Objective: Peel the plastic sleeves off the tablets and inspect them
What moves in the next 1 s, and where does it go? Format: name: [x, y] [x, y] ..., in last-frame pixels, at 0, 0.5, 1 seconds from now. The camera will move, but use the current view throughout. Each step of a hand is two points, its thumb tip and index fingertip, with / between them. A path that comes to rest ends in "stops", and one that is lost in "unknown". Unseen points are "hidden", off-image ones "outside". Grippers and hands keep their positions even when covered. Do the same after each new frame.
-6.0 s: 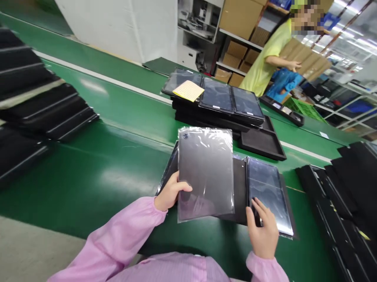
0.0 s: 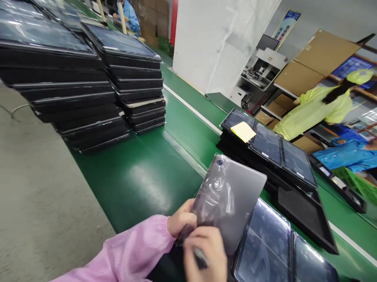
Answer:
gray tablet: [227, 205] [228, 205] [219, 202]
left hand: [194, 226]/[203, 210] [190, 228]/[200, 212] [191, 215]/[199, 200]

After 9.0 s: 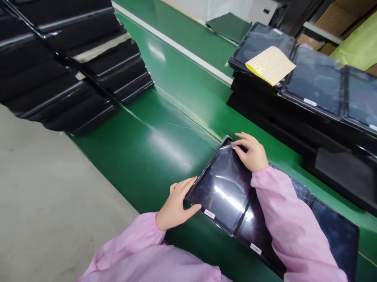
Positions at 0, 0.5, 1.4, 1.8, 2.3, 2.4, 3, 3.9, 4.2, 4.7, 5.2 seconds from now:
clear plastic film with white label: [223, 186] [221, 195] [217, 213] [229, 190] [225, 179] [227, 178] [209, 159] [233, 184] [235, 184] [232, 184] [233, 181]
left hand: [196, 201]/[197, 179] [196, 210]/[198, 179] [202, 189]/[208, 187] [214, 167]/[214, 157] [212, 170]/[211, 144] [212, 169]/[211, 144] [212, 171]/[213, 144] [213, 187]/[223, 177] [229, 190]/[236, 191] [254, 171]/[259, 162] [208, 185]/[213, 172]

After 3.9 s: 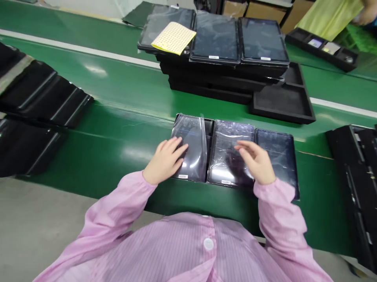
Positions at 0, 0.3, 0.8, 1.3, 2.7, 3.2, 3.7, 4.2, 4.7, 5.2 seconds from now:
wrinkled clear plastic film with white label: [232, 153] [232, 153] [232, 153] [232, 153] [247, 167] [244, 165] [230, 153] [221, 151] [201, 140] [201, 140]
left hand: [179, 158]/[187, 148] [193, 155]/[203, 154] [209, 132]/[213, 124] [175, 159]/[178, 148] [209, 173]/[202, 140] [210, 167]/[201, 139] [210, 159]/[213, 149] [211, 153]/[212, 148] [206, 149]/[211, 149] [208, 151]/[211, 150]
right hand: [239, 150]/[234, 144] [216, 187]/[203, 178] [211, 187]/[199, 178] [214, 187]/[200, 181] [282, 149]/[290, 153] [276, 156]/[276, 158] [248, 127]/[248, 118] [235, 119]/[231, 112] [235, 120]/[232, 117] [235, 120]/[233, 117]

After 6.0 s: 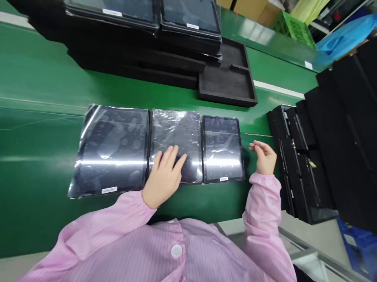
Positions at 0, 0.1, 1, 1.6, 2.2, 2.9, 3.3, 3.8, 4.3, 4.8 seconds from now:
clear plastic film with white label: [223, 149] [223, 149] [223, 149] [224, 151] [234, 150] [253, 163] [252, 173] [246, 196] [236, 200] [225, 150]
left hand: [177, 169]/[185, 156] [187, 174]/[197, 161] [212, 180]/[209, 163] [211, 178]/[211, 173] [205, 173]/[207, 172] [207, 173]/[202, 179] [204, 174]/[206, 166] [203, 173]/[206, 165] [202, 173]/[204, 164] [199, 172]/[203, 164]
right hand: [253, 145]/[253, 143] [250, 147]/[249, 146] [233, 120]/[229, 118] [235, 122]/[233, 124] [258, 124]/[259, 126] [295, 138]/[294, 146] [307, 156]/[305, 165] [326, 217]/[336, 235] [316, 240]/[325, 257] [239, 126]/[239, 120]

